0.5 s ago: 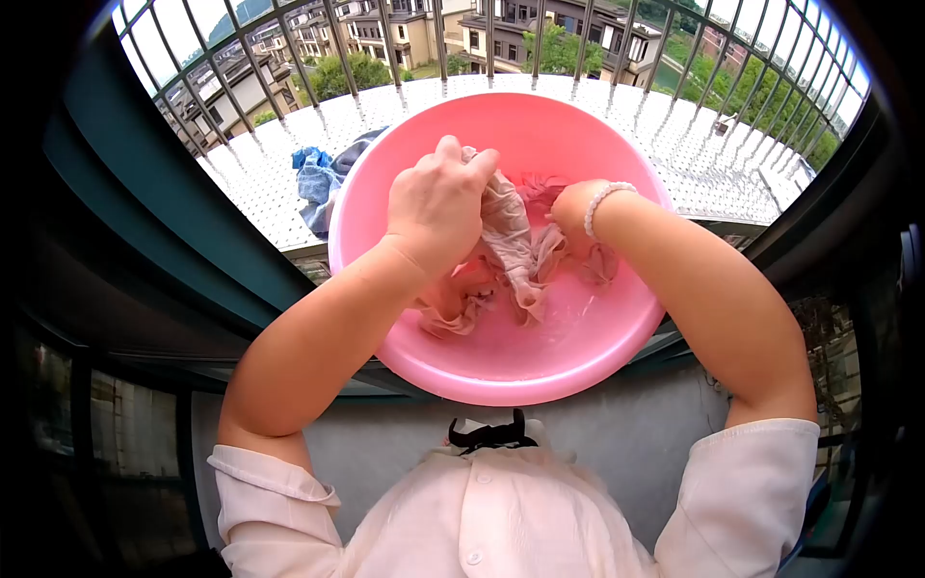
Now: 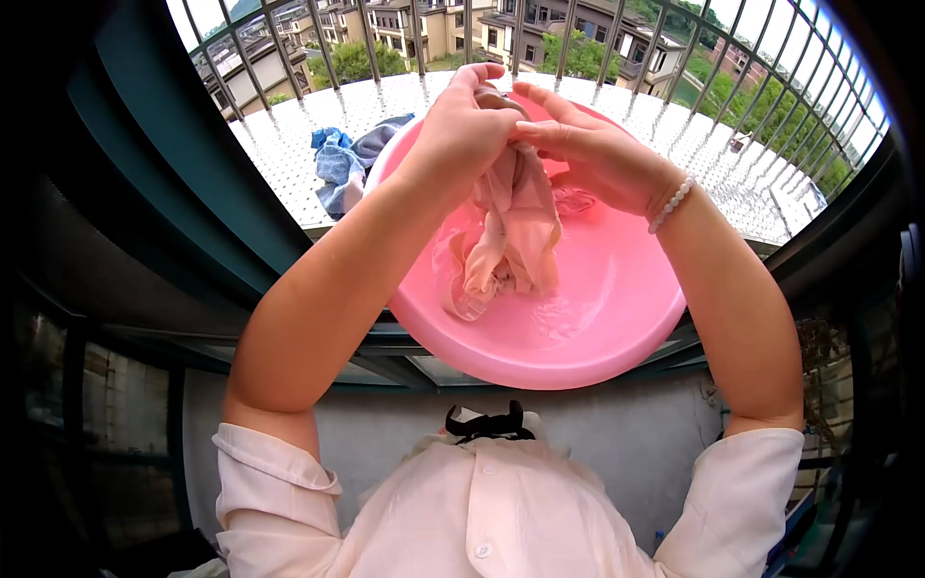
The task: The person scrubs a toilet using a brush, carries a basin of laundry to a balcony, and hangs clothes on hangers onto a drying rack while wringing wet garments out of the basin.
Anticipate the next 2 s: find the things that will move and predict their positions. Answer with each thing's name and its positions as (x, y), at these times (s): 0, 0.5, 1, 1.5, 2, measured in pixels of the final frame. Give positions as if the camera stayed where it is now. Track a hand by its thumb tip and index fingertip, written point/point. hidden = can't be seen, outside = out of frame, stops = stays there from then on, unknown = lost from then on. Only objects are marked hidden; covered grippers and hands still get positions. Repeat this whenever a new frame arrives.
wet beige garment: (509, 210) (538, 97) (550, 60) (529, 90) (560, 116)
left hand: (523, 115)/(513, 80) (466, 41)/(518, 70) (552, 149)/(541, 145) (446, 28)/(501, 36) (519, 53)/(536, 45)
right hand: (525, 132)/(521, 104) (575, 30)/(567, 30) outside (583, 71)/(562, 69) (621, 94)/(568, 80)

